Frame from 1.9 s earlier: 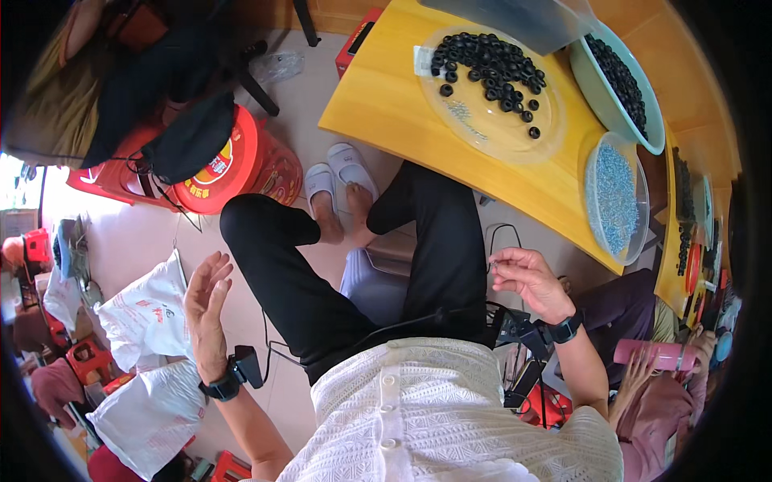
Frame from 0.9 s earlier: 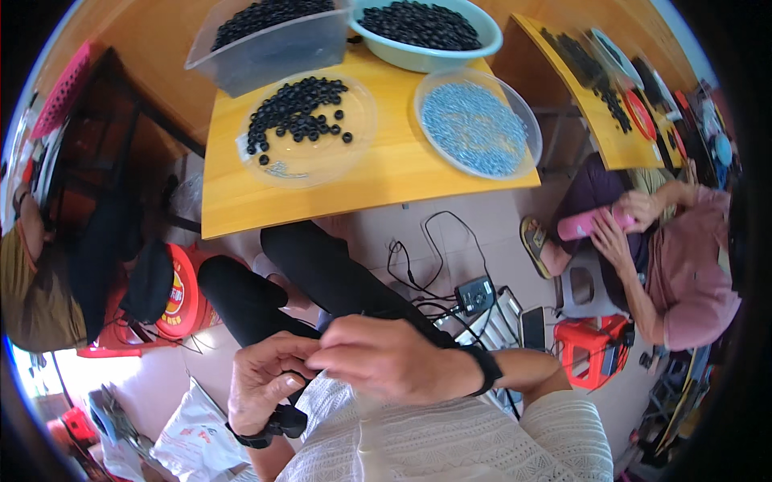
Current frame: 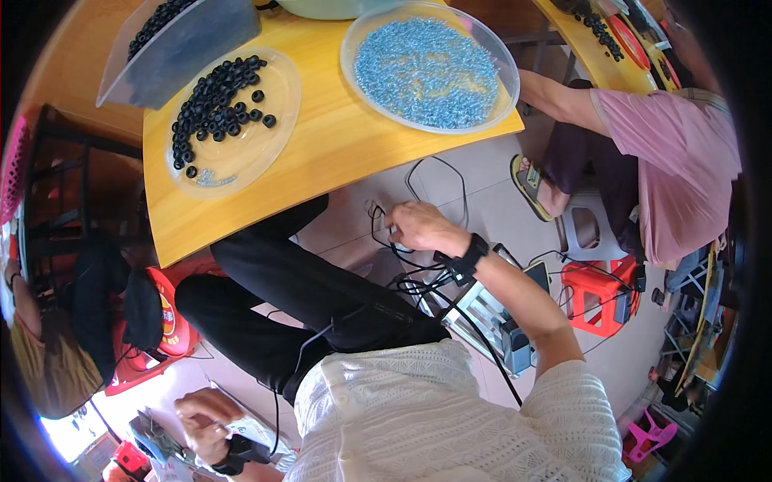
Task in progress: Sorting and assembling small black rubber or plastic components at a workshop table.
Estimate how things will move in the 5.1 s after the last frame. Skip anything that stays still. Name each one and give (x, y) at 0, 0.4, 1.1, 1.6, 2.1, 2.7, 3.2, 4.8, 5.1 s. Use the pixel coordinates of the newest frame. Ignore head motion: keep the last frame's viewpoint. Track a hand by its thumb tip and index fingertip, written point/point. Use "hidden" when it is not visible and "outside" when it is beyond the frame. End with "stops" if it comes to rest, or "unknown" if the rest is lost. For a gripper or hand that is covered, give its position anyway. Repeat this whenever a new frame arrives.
silver metal case: (485, 313) (485, 313) (485, 313) (485, 313) (485, 313) (484, 315) (484, 319) (507, 381) (473, 306)
dark electronics box with cables: (470, 257) (470, 257) (470, 257) (468, 261) (466, 265) (493, 281) (501, 297) (508, 308) hidden
left hand: (223, 429)/(229, 418) (186, 444)/(185, 437) (191, 421)/(190, 413) (193, 399)/(196, 396) (191, 399)/(197, 394) (192, 392)/(196, 388) (191, 382)/(199, 377) unknown
right hand: (391, 237)/(391, 226) (395, 282)/(397, 282) (408, 276)/(411, 275) (440, 243)/(433, 232) (488, 273)/(458, 249) (511, 286)/(486, 265) (518, 312)/(493, 280) (463, 300)/(460, 295) (464, 306)/(460, 304)

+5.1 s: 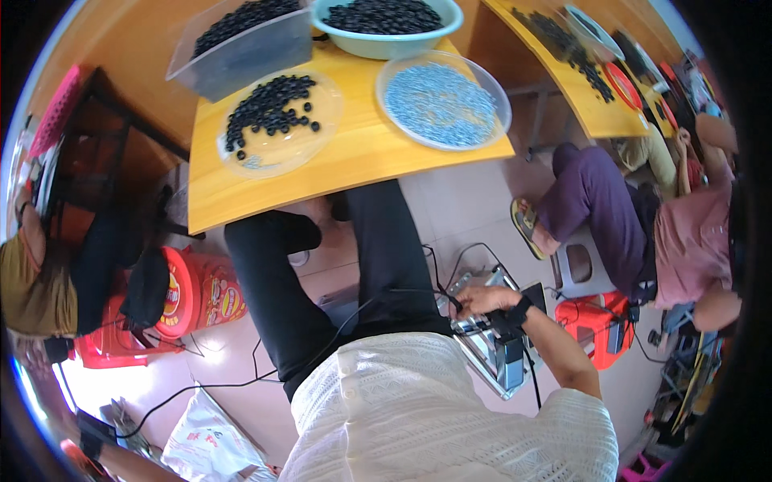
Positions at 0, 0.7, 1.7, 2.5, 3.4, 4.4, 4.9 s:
black plastic wheel: (315, 125) (315, 125) (315, 125) (315, 125) (315, 125) (287, 165) (280, 185)
right hand: (458, 320)/(455, 319) (340, 254)/(317, 225) (274, 245)/(256, 227) (303, 208)/(300, 200) (340, 156)/(339, 150) (338, 152)/(332, 151) (290, 182)/(281, 171)

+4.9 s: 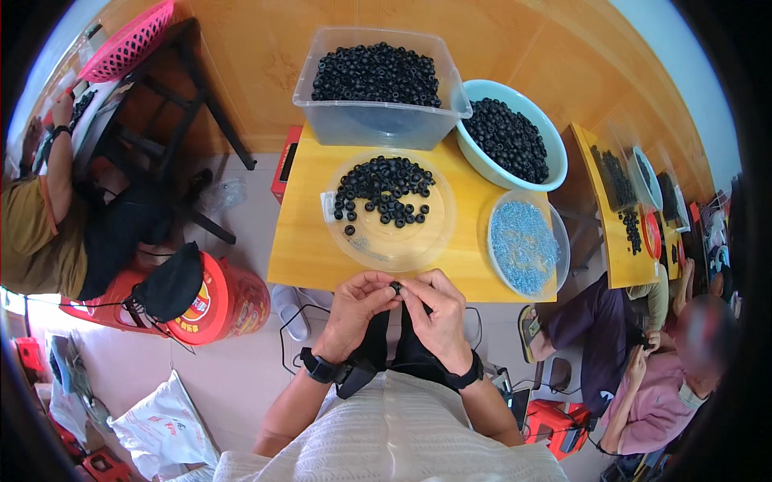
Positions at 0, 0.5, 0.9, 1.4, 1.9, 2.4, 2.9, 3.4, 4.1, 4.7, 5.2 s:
black plastic wheel: (396, 287) (385, 281) (365, 292) (367, 290) (355, 292) (361, 288) (376, 278) (373, 277) (380, 279) (379, 283) (380, 287)
black plastic wheel: hidden hidden hidden hidden (417, 203) (425, 203) (424, 233) (405, 257) (394, 271) (387, 281) (386, 286)
left hand: (388, 288)/(391, 277) (382, 286)/(381, 278) (358, 295)/(358, 284) (361, 293)/(362, 283) (350, 294)/(349, 283) (355, 292)/(356, 280) (369, 281)/(371, 269) (368, 280)/(369, 268) (373, 280)/(377, 271) (378, 286)/(378, 276) (382, 290)/(379, 281)
right hand: (409, 291)/(404, 279) (394, 305)/(398, 270) (440, 193)/(435, 178) (446, 210)/(437, 197) (428, 206)/(422, 198) (430, 204)/(424, 195) (427, 238)/(418, 223) (413, 254)/(402, 248) (401, 271)/(392, 264) (397, 282)/(388, 272) (396, 284)/(390, 279)

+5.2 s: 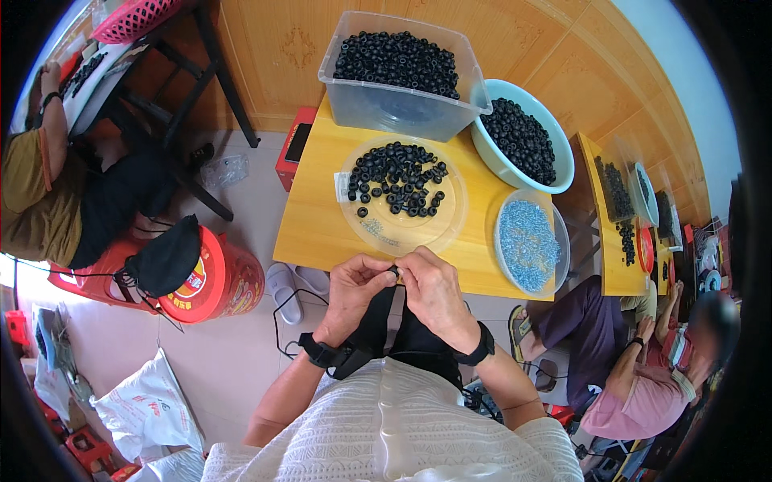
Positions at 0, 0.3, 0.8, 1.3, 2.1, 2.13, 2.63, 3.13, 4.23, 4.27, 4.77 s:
black plastic wheel: (393, 271) (398, 264) (393, 256) (402, 267) (443, 232) (465, 211) hidden hidden hidden hidden hidden
black plastic wheel: (397, 271) (401, 263) (397, 257) (405, 267) (446, 232) (467, 210) hidden hidden hidden hidden hidden
left hand: (392, 275)/(389, 267) (395, 271)/(392, 263) (391, 263)/(389, 257) (397, 268)/(405, 270) (379, 268)/(384, 264) (373, 265)/(378, 259) (354, 217)/(354, 202) (388, 211)/(387, 195) (376, 277)/(379, 262) (378, 276)/(381, 261) (372, 275)/(375, 264)
right hand: (407, 270)/(401, 265) (409, 262)/(407, 257) (400, 271)/(404, 260) (405, 273)/(410, 261) (443, 239)/(448, 227) (464, 219)/(468, 207) (445, 218)/(444, 205) (430, 220)/(429, 208) (389, 233)/(380, 220) (384, 232)/(375, 221) (414, 224)/(415, 219)

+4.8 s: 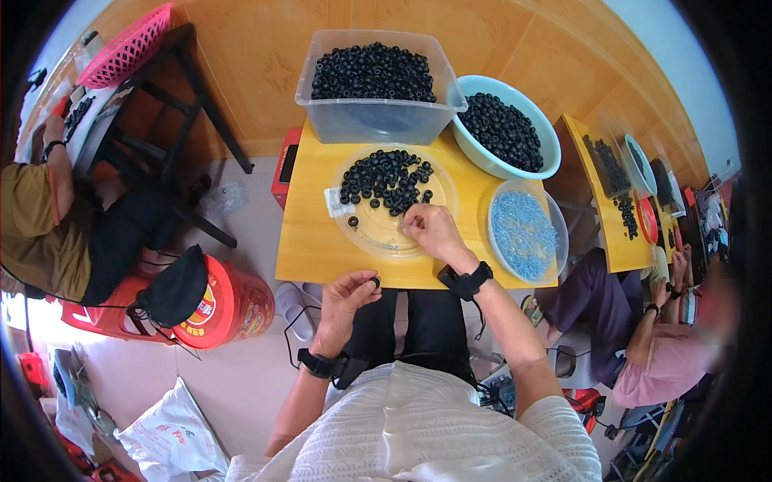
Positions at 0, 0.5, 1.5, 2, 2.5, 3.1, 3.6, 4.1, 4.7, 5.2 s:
small metal axle pin: hidden hidden hidden hidden hidden (412, 227) (391, 275) hidden hidden hidden
right hand: (408, 230)/(408, 224) (428, 214)/(421, 211) (428, 232)/(426, 222) (430, 235)/(429, 225) (427, 229)/(428, 222) (422, 233)/(420, 227) (396, 278)/(394, 273) (387, 284)/(396, 285) (431, 191)/(427, 187) (423, 197)/(421, 190)

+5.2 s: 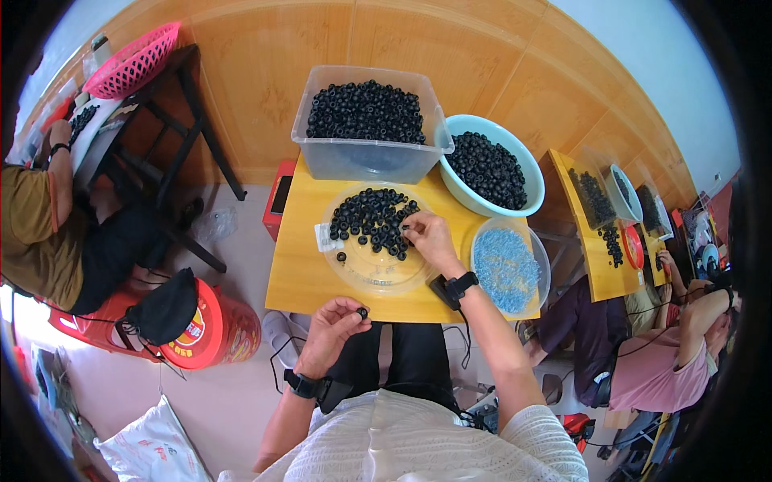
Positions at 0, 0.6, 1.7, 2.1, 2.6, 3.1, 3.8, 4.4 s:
black plastic wheel: (362, 312) (364, 301) (373, 300) (371, 293) (376, 305) (385, 313) hidden hidden
black plastic wheel: (405, 229) (377, 295) (377, 299) (374, 293) (378, 306) (387, 313) hidden hidden
left hand: (357, 316)/(358, 306) (359, 304)/(359, 292) (373, 308)/(370, 297) (370, 300)/(367, 291) (370, 306)/(377, 312) (379, 313)/(386, 317) (335, 301)/(341, 295) (334, 320)/(340, 316)
right hand: (408, 233)/(406, 227) (385, 298)/(379, 289) (383, 301)/(388, 300) (375, 306)/(381, 294) (381, 310)/(384, 299) (389, 318)/(394, 312) unknown

